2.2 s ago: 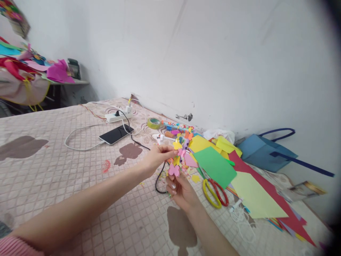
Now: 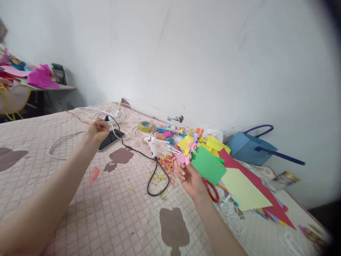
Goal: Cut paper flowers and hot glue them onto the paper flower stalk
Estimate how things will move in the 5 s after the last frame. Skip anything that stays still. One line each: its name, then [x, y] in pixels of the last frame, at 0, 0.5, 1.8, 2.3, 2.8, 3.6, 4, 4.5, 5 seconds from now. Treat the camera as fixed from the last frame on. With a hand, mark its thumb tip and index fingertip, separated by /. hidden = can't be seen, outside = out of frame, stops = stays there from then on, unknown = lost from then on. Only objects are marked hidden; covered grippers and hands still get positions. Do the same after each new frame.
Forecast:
paper flower stalk: [190, 146] [189, 147] [193, 148] [180, 152] [179, 150] [179, 152] stops
left hand: [103, 118]/[101, 117] [175, 165]/[180, 154] [129, 125]/[122, 132] [169, 158]/[168, 161] [174, 171]/[168, 168] [173, 170]/[169, 170] [172, 170]/[168, 170] [173, 170]/[168, 170] [168, 169]/[169, 169]
right hand: [187, 163]/[187, 163] [185, 164]/[185, 164] [189, 163]/[188, 165] [176, 171]/[174, 170] [173, 171]/[173, 169] stops

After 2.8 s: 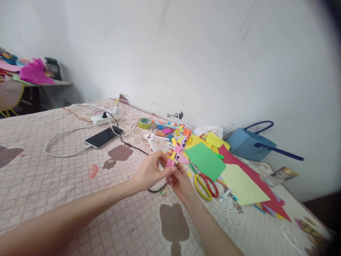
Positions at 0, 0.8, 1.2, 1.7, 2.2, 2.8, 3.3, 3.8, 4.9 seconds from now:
paper flower stalk: [179, 146] [179, 149] [178, 150] [178, 149] [178, 150] [177, 147] [179, 149] [189, 134] [179, 111]
left hand: [174, 168]/[168, 165] [173, 166]/[169, 166] [172, 167]/[168, 167] [173, 167]/[168, 167] [168, 166]/[169, 166] [169, 164]/[166, 170] [167, 160]/[166, 163] [147, 141]/[144, 146] [139, 138]/[137, 143]
right hand: [173, 167]/[173, 165] [174, 167]/[173, 164] [173, 168]/[172, 165] [172, 168]/[172, 165] [172, 168]/[171, 166] [170, 167]/[170, 167] [173, 166]/[173, 165] [183, 152]/[183, 153] [178, 128]/[179, 132]

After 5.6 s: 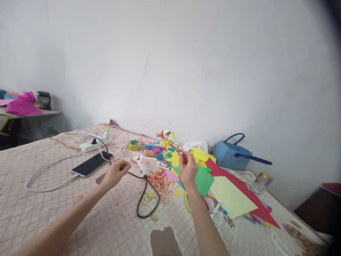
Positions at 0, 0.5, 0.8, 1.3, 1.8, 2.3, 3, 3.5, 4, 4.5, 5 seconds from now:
paper flower stalk: [170, 142] [197, 138] [191, 139] [178, 144] [163, 148] [163, 148] [163, 146] [146, 130] [139, 132] [139, 137] [140, 141]
left hand: [132, 166]/[128, 171] [133, 167]/[130, 171] [133, 167]/[131, 171] [134, 167]/[131, 172] [163, 131]/[160, 131] [171, 139]/[165, 134] [168, 132]/[165, 132] [151, 121]/[149, 117] [145, 124]/[143, 121] unknown
right hand: [181, 157]/[182, 153] [185, 153]/[185, 154] [182, 154]/[182, 155] [172, 158]/[174, 159] [160, 163]/[162, 164] [162, 161]/[163, 164] [163, 162]/[164, 161] [161, 172]/[161, 174] [166, 184]/[163, 190] [163, 188]/[161, 195] [164, 185]/[164, 193]

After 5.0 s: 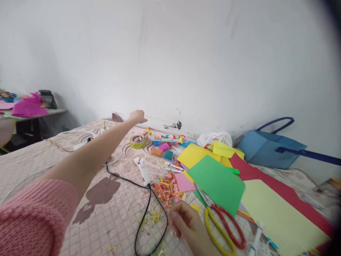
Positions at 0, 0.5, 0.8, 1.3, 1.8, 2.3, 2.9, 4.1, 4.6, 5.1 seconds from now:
left hand: [147, 121]/[144, 119] [136, 101]/[133, 107] outside [126, 194]/[131, 194] [125, 195]/[131, 196] [123, 193]/[128, 196] [122, 194]/[127, 197] stops
right hand: [172, 211]/[172, 219] [182, 210]/[182, 215] [184, 188]/[181, 194] [151, 133]/[152, 131] [141, 134]/[141, 131] [141, 133]/[140, 130] [139, 133]/[137, 133] unknown

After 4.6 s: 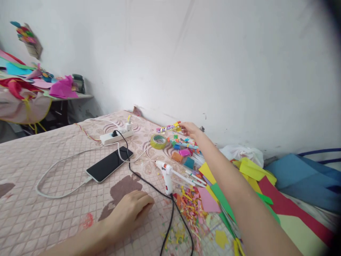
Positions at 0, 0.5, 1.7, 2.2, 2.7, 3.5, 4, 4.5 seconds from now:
white hot glue gun: [167, 175] [167, 175] [167, 175] [167, 175] [167, 175] [168, 157] [169, 159] [169, 159]
left hand: [150, 204]/[153, 209] [150, 203]/[153, 208] [204, 235]/outside outside unknown

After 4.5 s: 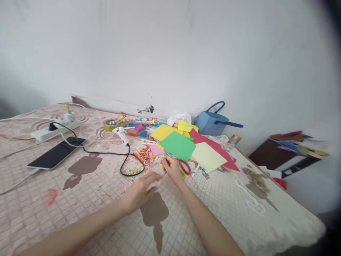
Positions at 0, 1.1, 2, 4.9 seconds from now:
white marker pen: [197, 169] [197, 161] [184, 157] [184, 157]
left hand: [156, 186]/[163, 182] [150, 189]/[152, 189] [151, 190]/[152, 190] [151, 190]/[153, 191]
right hand: [163, 159]/[161, 166] [201, 157]/[204, 155] [202, 159]/[203, 156] [220, 164]/[220, 160]

